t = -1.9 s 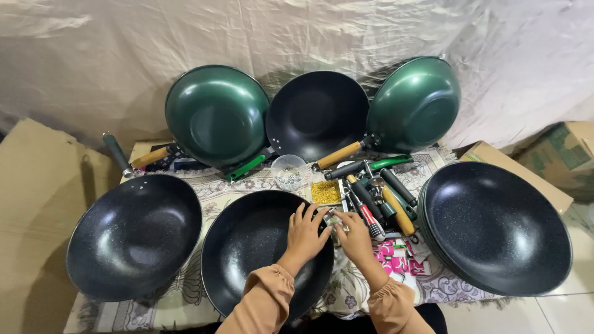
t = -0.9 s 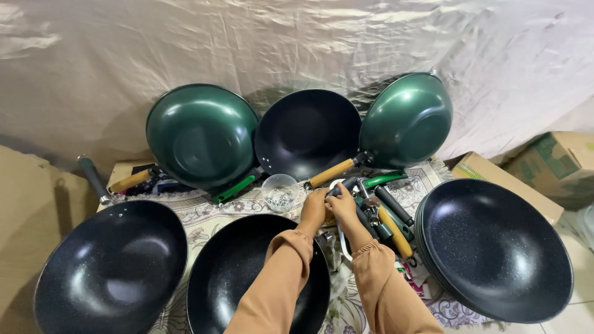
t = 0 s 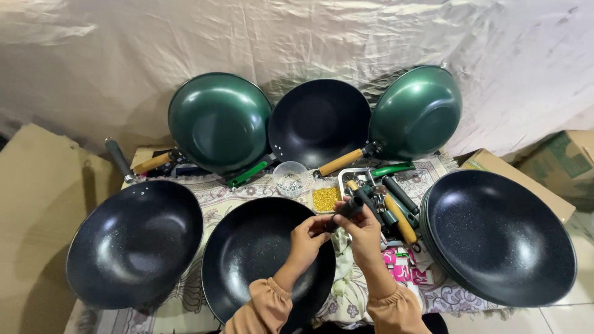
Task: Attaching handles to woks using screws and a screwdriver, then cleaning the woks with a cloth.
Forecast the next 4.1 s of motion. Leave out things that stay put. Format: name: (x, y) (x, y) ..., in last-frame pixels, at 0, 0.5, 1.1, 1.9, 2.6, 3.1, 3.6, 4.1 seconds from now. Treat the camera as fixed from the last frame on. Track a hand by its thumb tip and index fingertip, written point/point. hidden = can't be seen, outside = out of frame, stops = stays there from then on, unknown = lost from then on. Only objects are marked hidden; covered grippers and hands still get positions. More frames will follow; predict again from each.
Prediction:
dark gray handle grip: (345, 213) (344, 233) (343, 243) (368, 224) (356, 230) (352, 233) (362, 226) (355, 242)
left hand: (333, 233)/(331, 216) (341, 230)/(338, 213) (340, 233)/(337, 218) (351, 250)/(346, 226) (358, 247)/(353, 233) (359, 253)/(350, 238) (347, 246)/(335, 237) (340, 241)/(335, 234)
right hand: (333, 218)/(345, 196) (331, 241)/(338, 220) (337, 245)/(336, 233) (370, 217)/(388, 201) (362, 217)/(356, 218) (361, 221)/(354, 208) (371, 223)/(369, 206) (350, 256)/(360, 235)

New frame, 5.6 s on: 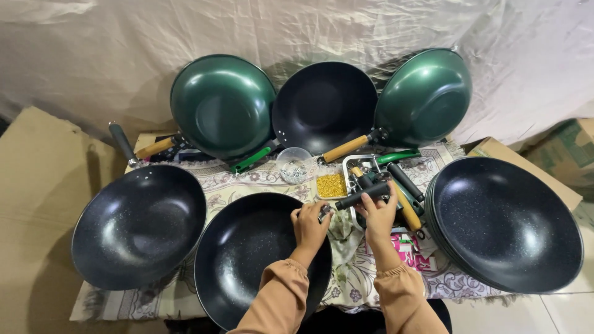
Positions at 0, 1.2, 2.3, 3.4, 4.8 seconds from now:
dark gray handle grip: (363, 195) (355, 192) (361, 190) (354, 193) (350, 194)
right hand: (365, 194)/(392, 183) (357, 189)/(382, 176) (366, 188)/(388, 176) (358, 191)/(379, 176) (353, 194)/(373, 176)

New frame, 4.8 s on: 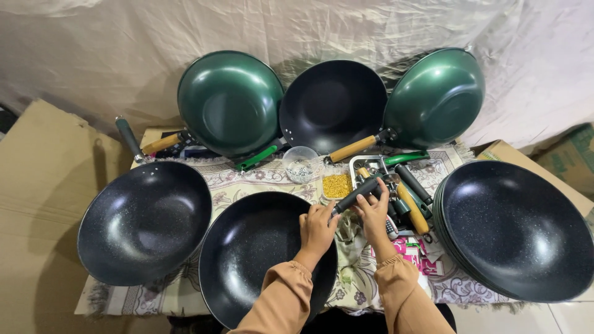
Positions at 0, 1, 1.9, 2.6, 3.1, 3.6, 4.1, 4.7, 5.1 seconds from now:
dark gray handle grip: (356, 195) (340, 187) stops
long eye screw with green end cap: hidden hidden hidden (366, 213) (366, 214) (364, 215) (364, 218) (366, 234) (357, 230)
left hand: (339, 216)/(334, 202) (329, 210)/(323, 199) (379, 211)/(368, 197) (376, 217)/(366, 199) (371, 218)/(360, 202) (369, 220)/(355, 205) (371, 222)/(355, 205) (374, 248)/(365, 211) (362, 241)/(349, 215)
right hand: (359, 195)/(381, 178) (331, 206)/(328, 190) (371, 229)/(380, 217) (371, 229)/(376, 216) (372, 224)/(373, 213) (367, 229)/(370, 217) (366, 233)/(370, 217) (400, 208)/(395, 195) (379, 212)/(377, 202)

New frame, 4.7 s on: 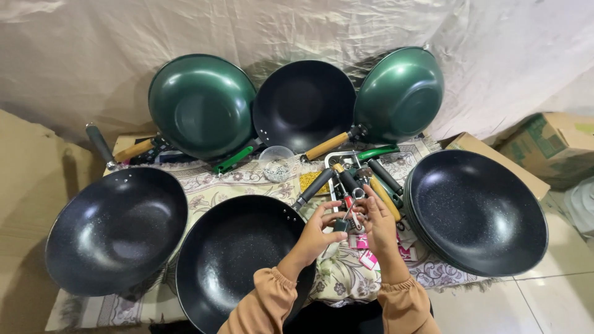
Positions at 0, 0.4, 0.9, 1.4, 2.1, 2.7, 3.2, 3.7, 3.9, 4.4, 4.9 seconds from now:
black speckled wok: (246, 268) (246, 268) (246, 268) (246, 268) (248, 268) (248, 270) (243, 297) stops
dark gray handle grip: (316, 186) (316, 186) (316, 186) (316, 186) (318, 184) (314, 185) (305, 199) stops
long eye screw with green end cap: (341, 225) (332, 222) (333, 220) (326, 214) (360, 200) (365, 196) (368, 171) (358, 150) (345, 155) (321, 171) (321, 177)
left hand: (348, 238)/(339, 203) (336, 232)/(324, 208) (334, 223)/(332, 223) (322, 208)/(325, 224) (299, 192)/(295, 196) (310, 201)/(297, 199) (302, 217)/(289, 216) stops
right hand: (371, 198)/(366, 186) (351, 203)/(350, 194) (341, 206)/(341, 198) (318, 224)/(332, 188) (354, 203)/(372, 187) (356, 198)/(375, 186) (360, 168)/(389, 161) (350, 150)/(375, 136) (340, 156)/(357, 140) (316, 178)/(324, 156) (320, 180)/(327, 159)

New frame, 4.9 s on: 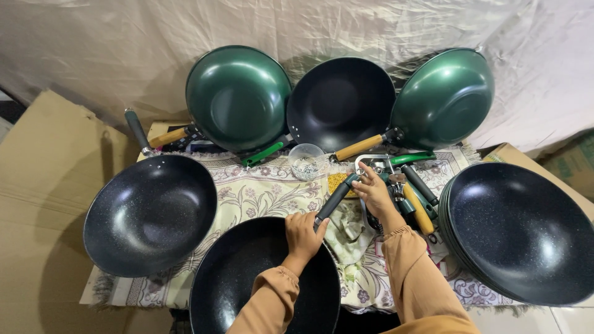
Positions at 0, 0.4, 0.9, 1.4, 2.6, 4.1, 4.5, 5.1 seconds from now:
right hand: (351, 183)/(360, 162) (349, 183)/(360, 163) (347, 181)/(358, 164) (366, 171)/(361, 166) (363, 172)/(362, 165) (360, 175)/(361, 168) (360, 171)/(363, 172) (360, 170)/(360, 175)

